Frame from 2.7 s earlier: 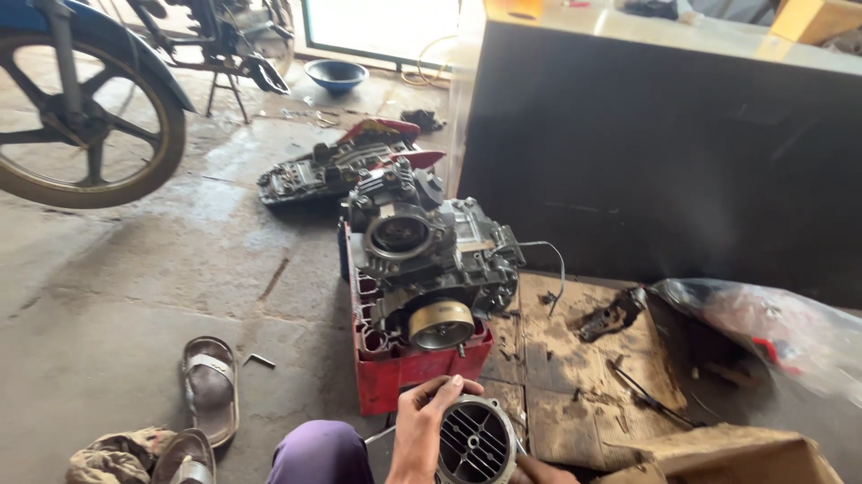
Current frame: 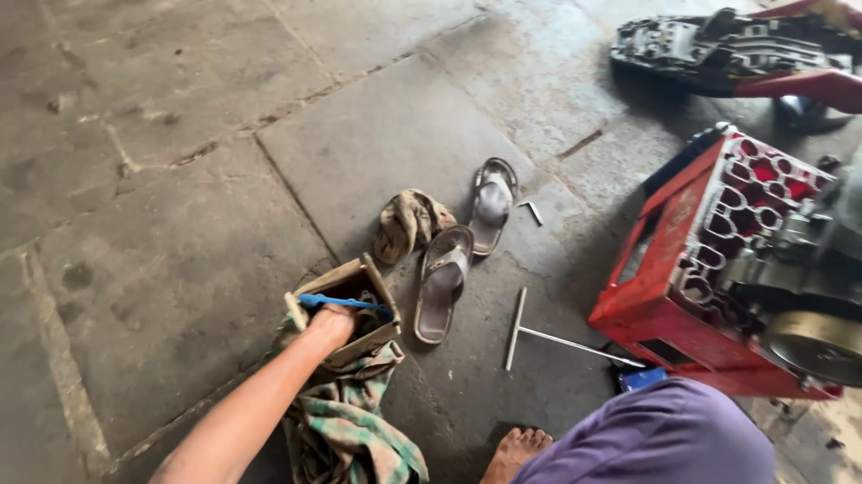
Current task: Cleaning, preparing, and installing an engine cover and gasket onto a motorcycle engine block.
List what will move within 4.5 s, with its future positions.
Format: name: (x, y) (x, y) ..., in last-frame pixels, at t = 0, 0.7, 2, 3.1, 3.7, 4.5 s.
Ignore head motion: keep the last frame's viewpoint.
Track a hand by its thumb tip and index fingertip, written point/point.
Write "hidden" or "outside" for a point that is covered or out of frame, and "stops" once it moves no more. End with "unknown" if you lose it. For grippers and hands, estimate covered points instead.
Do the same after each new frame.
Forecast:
left hand: (352, 323)/(356, 321) (416, 353)/(421, 351) outside outside outside outside

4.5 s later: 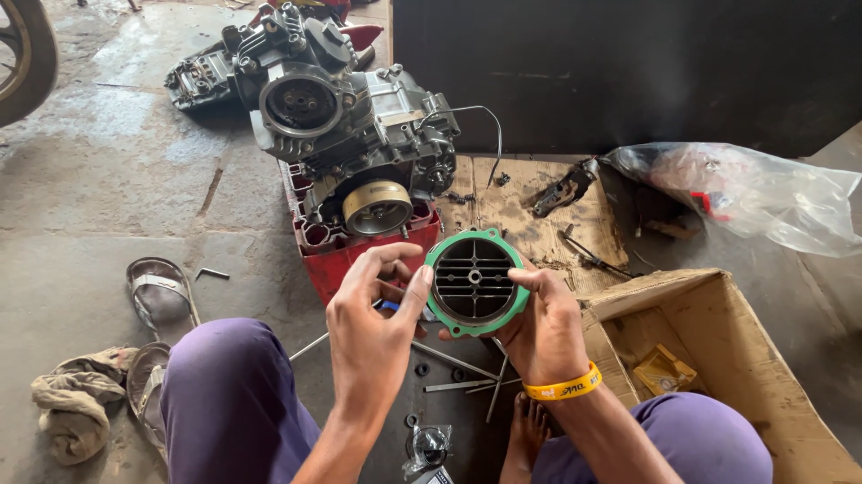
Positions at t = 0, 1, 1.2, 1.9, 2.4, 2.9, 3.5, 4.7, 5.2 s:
round finned metal engine cover: (474, 280) (495, 274) (503, 275) (498, 283) (506, 282) (502, 287) (507, 282) (493, 246) (464, 225)
green ring gasket: (474, 282) (495, 277) (503, 277) (498, 284) (509, 283) (505, 286) (507, 282) hidden hidden
left hand: (426, 271)/(419, 258) (439, 274)/(469, 232) (449, 283)/(480, 233) (439, 284)/(472, 233) (436, 289)/(469, 230) (440, 298)/(458, 226) (438, 298)/(463, 283) (454, 265)/(450, 240) (436, 188)/(439, 171)
right hand: (523, 267)/(477, 243) (553, 274)/(505, 231) (556, 270)/(508, 229) (560, 283)/(508, 237) (566, 277)/(542, 269) (561, 279)/(536, 269) (571, 264)/(527, 254) (540, 256)/(513, 232) (507, 272)/(503, 260)

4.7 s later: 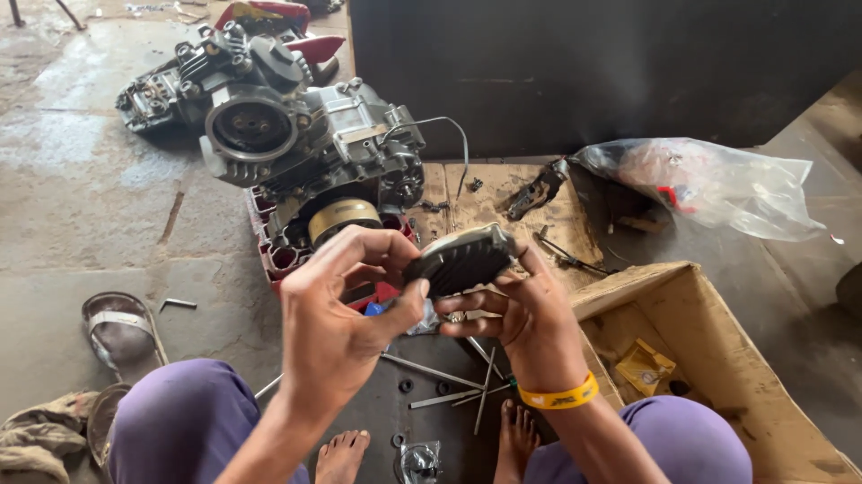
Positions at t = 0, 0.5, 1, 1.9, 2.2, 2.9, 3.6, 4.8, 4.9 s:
round finned metal engine cover: (461, 261) (430, 239) (421, 243) (370, 325) (393, 314) (385, 322) (379, 387) (328, 245) (310, 215)
left hand: (420, 284)/(414, 258) (397, 204)/(401, 185) (385, 206)/(390, 173) (326, 366)/(313, 322) (321, 361)/(336, 320) (367, 367)/(347, 342) (329, 353)/(294, 352) (323, 264)/(310, 254) (309, 239)/(296, 231)
right hand: (510, 268)/(483, 243) (478, 285)/(474, 273) (481, 285)/(468, 271) (444, 316)/(436, 269) (461, 293)/(437, 269) (435, 325)/(428, 258) (434, 440)/(443, 426) (367, 246)/(346, 219) (341, 213)/(322, 183)

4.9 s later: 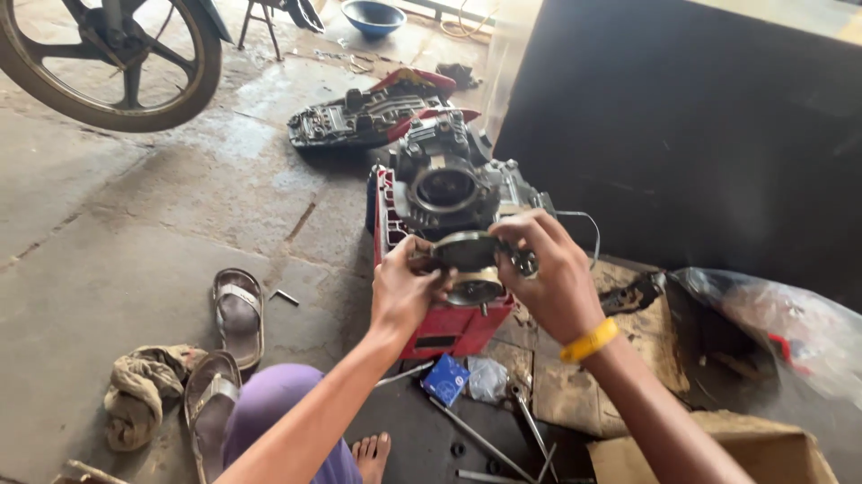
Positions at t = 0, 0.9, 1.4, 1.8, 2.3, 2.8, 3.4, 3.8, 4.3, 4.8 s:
round finned metal engine cover: (466, 251) (437, 211) (434, 209) (432, 206) (442, 204) (450, 204) (445, 199) stops
left hand: (450, 269)/(440, 259) (429, 220)/(405, 213) (423, 217)/(402, 210) (424, 215)/(402, 206) (420, 211)/(402, 203) (428, 210)/(409, 203) stops
right hand: (502, 258)/(498, 231) (460, 207)/(451, 177) (452, 200)/(441, 175) (449, 194)/(437, 170) (479, 212)/(486, 184) (487, 207)/(497, 186) (476, 205)/(487, 168) (476, 204)/(486, 172) (468, 212)/(487, 169) (471, 210)/(488, 173)

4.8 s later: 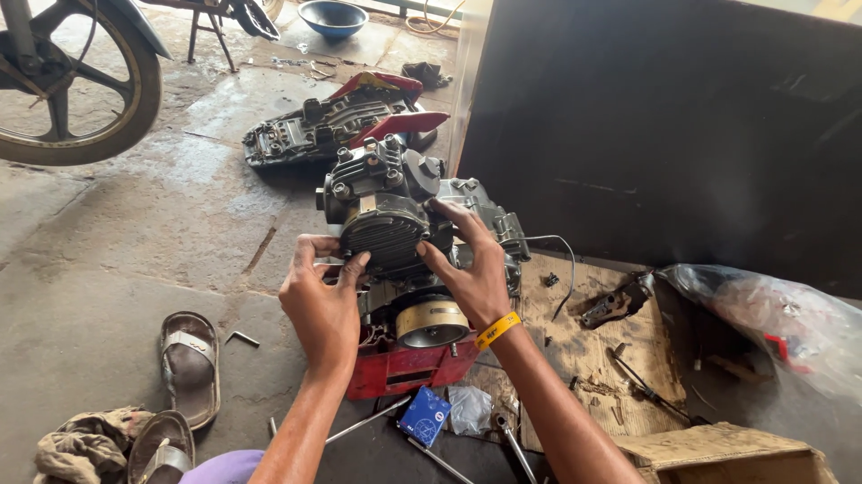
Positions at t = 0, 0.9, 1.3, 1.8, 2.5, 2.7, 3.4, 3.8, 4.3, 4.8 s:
left hand: (367, 254)/(339, 248) (373, 255)/(337, 237) (372, 261)/(344, 246) (374, 265)/(349, 205) (375, 262)/(368, 207) (375, 263)/(370, 209) (371, 263)/(367, 210) (368, 262)/(368, 209) (366, 262)/(368, 210) (368, 262)/(364, 215)
right hand: (416, 249)/(435, 203) (421, 240)/(432, 207) (423, 242)/(440, 215) (421, 249)/(438, 237) (420, 249)/(436, 234) (419, 248)/(434, 233) (410, 248)/(443, 195) (387, 263)/(443, 198) (383, 267)/(442, 198) (386, 268)/(440, 205)

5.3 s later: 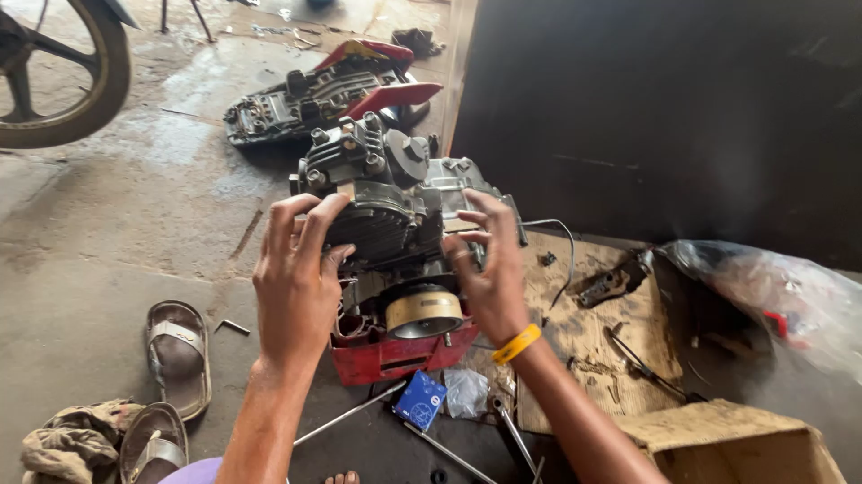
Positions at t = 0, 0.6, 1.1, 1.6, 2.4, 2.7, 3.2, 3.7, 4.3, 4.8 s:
steel T-handle socket wrench: (454, 455) (463, 455) hidden hidden (435, 341) (441, 354) (438, 366) (442, 362) (427, 348) (413, 352)
left hand: (354, 248)/(346, 197) (351, 237)/(336, 209) (353, 244)/(347, 192) (354, 252)/(349, 199) (355, 254)/(353, 202) (354, 256)/(353, 204) (350, 253)/(351, 204) (347, 256)/(347, 203) (338, 260)/(346, 205) (337, 264)/(347, 206)
right hand: (446, 241)/(468, 196) (475, 467)/(478, 457) unknown

